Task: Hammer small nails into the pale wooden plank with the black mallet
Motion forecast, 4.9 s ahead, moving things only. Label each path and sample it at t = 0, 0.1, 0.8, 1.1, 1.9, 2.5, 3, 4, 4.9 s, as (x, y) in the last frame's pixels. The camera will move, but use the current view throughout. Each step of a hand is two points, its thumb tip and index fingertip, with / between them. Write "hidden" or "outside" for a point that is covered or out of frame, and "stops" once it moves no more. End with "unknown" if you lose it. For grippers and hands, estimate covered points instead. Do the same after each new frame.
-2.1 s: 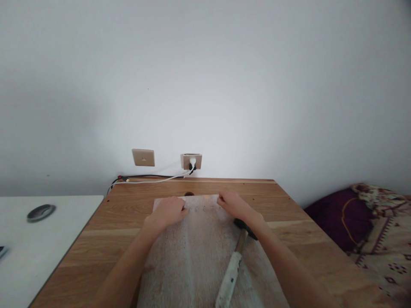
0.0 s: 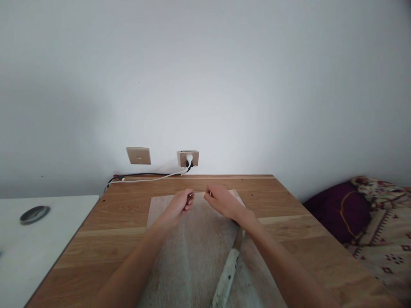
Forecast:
pale wooden plank: (202, 247) (202, 247) (202, 247) (202, 247) (196, 255) (147, 256) (170, 239) (211, 243) (205, 234)
black mallet with white handle: (236, 247) (236, 247) (236, 247) (236, 247) (236, 247) (236, 247) (236, 247) (236, 247) (282, 245)
left hand: (192, 193)/(195, 201) (193, 191)/(196, 196) (204, 224)/(205, 226) (201, 229)/(210, 231) (159, 293)/(163, 267) (55, 307)/(63, 284) (105, 278)/(110, 265) (199, 264)/(191, 230) (244, 237)/(242, 241)
right hand: (206, 193)/(206, 198) (202, 194)/(202, 198) (223, 202)/(218, 198) (261, 237)/(256, 228) (266, 271)/(260, 255) (209, 289)/(202, 264) (227, 266)/(224, 248) (247, 264)/(241, 239) (286, 250)/(278, 238)

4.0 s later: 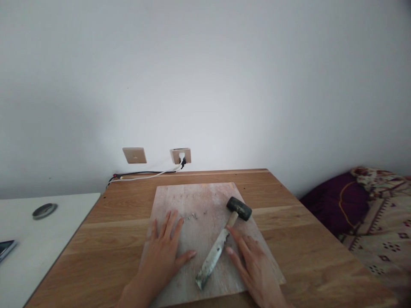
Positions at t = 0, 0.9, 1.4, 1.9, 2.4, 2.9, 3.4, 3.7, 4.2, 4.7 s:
pale wooden plank: (202, 233) (197, 225) stops
black mallet with white handle: (227, 229) (261, 231) (245, 220) (245, 220) (246, 210) (238, 209) (246, 211) (245, 213) (241, 213) (240, 210)
small metal nail: hidden (234, 224) (216, 186) (220, 189) (222, 185) (221, 185) hidden hidden hidden hidden
small metal nail: hidden (209, 203) (209, 203) (209, 203) (209, 203) (209, 203) (210, 205) (212, 206) (214, 186) (214, 186)
left hand: (190, 251)/(183, 222) (231, 226)/(231, 231) (216, 187)/(218, 186) (219, 189)/(222, 189) (221, 190)/(225, 184) (220, 191)/(225, 182) (206, 203)/(212, 207) (208, 209)/(210, 215) (212, 189)/(216, 189) (210, 190)/(216, 190)
right hand: (232, 249)/(228, 228) (265, 234)/(262, 225) (248, 229)/(245, 219) (246, 230)/(244, 226) (243, 215)/(242, 211) (237, 213)/(236, 208) (243, 217)/(242, 212) (242, 219)/(242, 214) (240, 219)/(240, 213) (238, 216)/(236, 212)

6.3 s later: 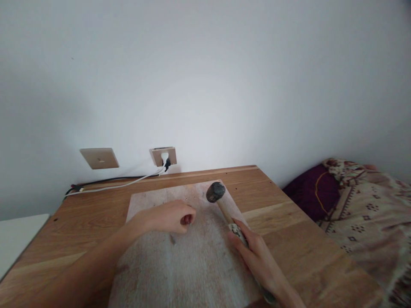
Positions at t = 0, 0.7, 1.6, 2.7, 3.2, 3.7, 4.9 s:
black mallet with white handle: (231, 222) (229, 222) (220, 218) (218, 220) (234, 218) (228, 221) (206, 220)
small metal nail: (191, 219) (194, 195) (196, 192) (194, 193) hidden hidden hidden
small metal nail: hidden hidden hidden (199, 226) (208, 229) (186, 195) (180, 195)
left hand: (182, 224)/(188, 226) (194, 196)/(195, 198) (193, 197)/(196, 192) (191, 203)/(198, 190) (201, 228)/(204, 230) (186, 197)/(189, 198) (175, 201)/(181, 195)
right hand: (231, 232)/(226, 222) (231, 232)/(225, 221) (220, 226)/(217, 216) (219, 228)/(216, 218) (233, 226)/(231, 217) (227, 232)/(225, 218) (206, 230)/(203, 219)

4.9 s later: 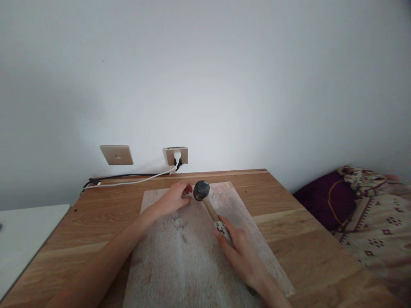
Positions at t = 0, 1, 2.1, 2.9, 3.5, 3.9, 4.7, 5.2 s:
black mallet with white handle: (217, 221) (220, 221) (210, 220) (220, 221) (219, 221) (216, 222) (206, 223) (219, 225)
small metal nail: hidden hidden hidden (189, 226) (180, 196) (181, 198) (178, 197) hidden
left hand: (186, 199)/(192, 195) (186, 196)/(191, 195) (186, 200)/(191, 189) (184, 234)/(188, 233) (179, 197)/(180, 197) (181, 201)/(181, 202) (176, 202)/(180, 193) (178, 231)/(178, 238)
right hand: (218, 230)/(214, 220) (220, 230)/(215, 219) (211, 230)/(207, 218) (219, 229)/(216, 219) (218, 230)/(215, 220) (214, 231)/(211, 221) (206, 232)/(203, 221) (218, 234)/(215, 223)

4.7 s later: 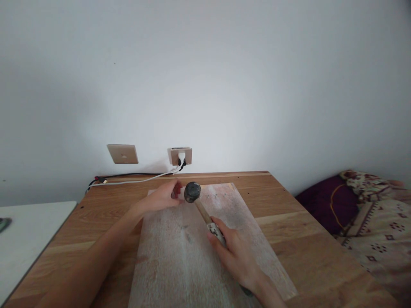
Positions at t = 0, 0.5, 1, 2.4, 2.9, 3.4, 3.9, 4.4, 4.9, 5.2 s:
black mallet with white handle: (210, 222) (223, 225) (217, 225) (210, 222) (218, 221) (214, 222) (212, 223) (192, 222) stops
small metal nail: (182, 228) (184, 227) (177, 195) hidden hidden hidden hidden hidden hidden hidden
small metal nail: (188, 239) (188, 239) (188, 239) (188, 239) (197, 240) (168, 197) (171, 200) stops
left hand: (180, 202)/(184, 193) (182, 230)/(182, 237) (176, 198)/(177, 197) (176, 209)/(179, 203) (197, 247)/(195, 249) (166, 199)/(171, 201) (170, 202)/(174, 202) (168, 201)/(170, 196) stops
right hand: (211, 232)/(206, 220) (222, 234)/(218, 223) (218, 235)/(213, 222) (208, 231)/(206, 219) (215, 231)/(214, 220) (212, 232)/(209, 221) (210, 234)/(206, 221) (191, 232)/(187, 224) (189, 235)/(186, 224) (189, 237)/(186, 229)

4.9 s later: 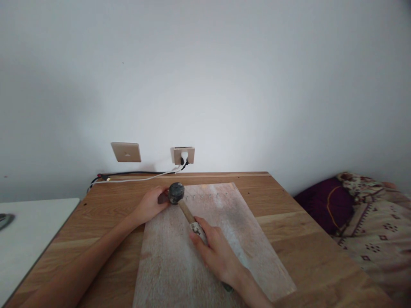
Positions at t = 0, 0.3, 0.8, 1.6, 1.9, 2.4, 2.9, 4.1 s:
pale wooden plank: (202, 238) (202, 238) (202, 238) (207, 246) (248, 233) (269, 225) (219, 235) (200, 242)
black mallet with white handle: (193, 222) (195, 222) (244, 237) (234, 237) (234, 237) (234, 237) (234, 237) (244, 233)
left hand: (168, 201)/(172, 193) (169, 201)/(173, 193) (174, 201)/(174, 190) (170, 226)/(171, 213) (212, 229)/(212, 219) (256, 239)/(251, 222) (185, 230)/(176, 233) (168, 217)/(164, 206)
right hand: (192, 232)/(189, 221) (192, 234)/(189, 226) (244, 240)/(234, 238) (271, 266)/(267, 254) (308, 258)/(302, 247) (335, 257)/(329, 245) (282, 272)/(278, 260) (241, 236)/(236, 235)

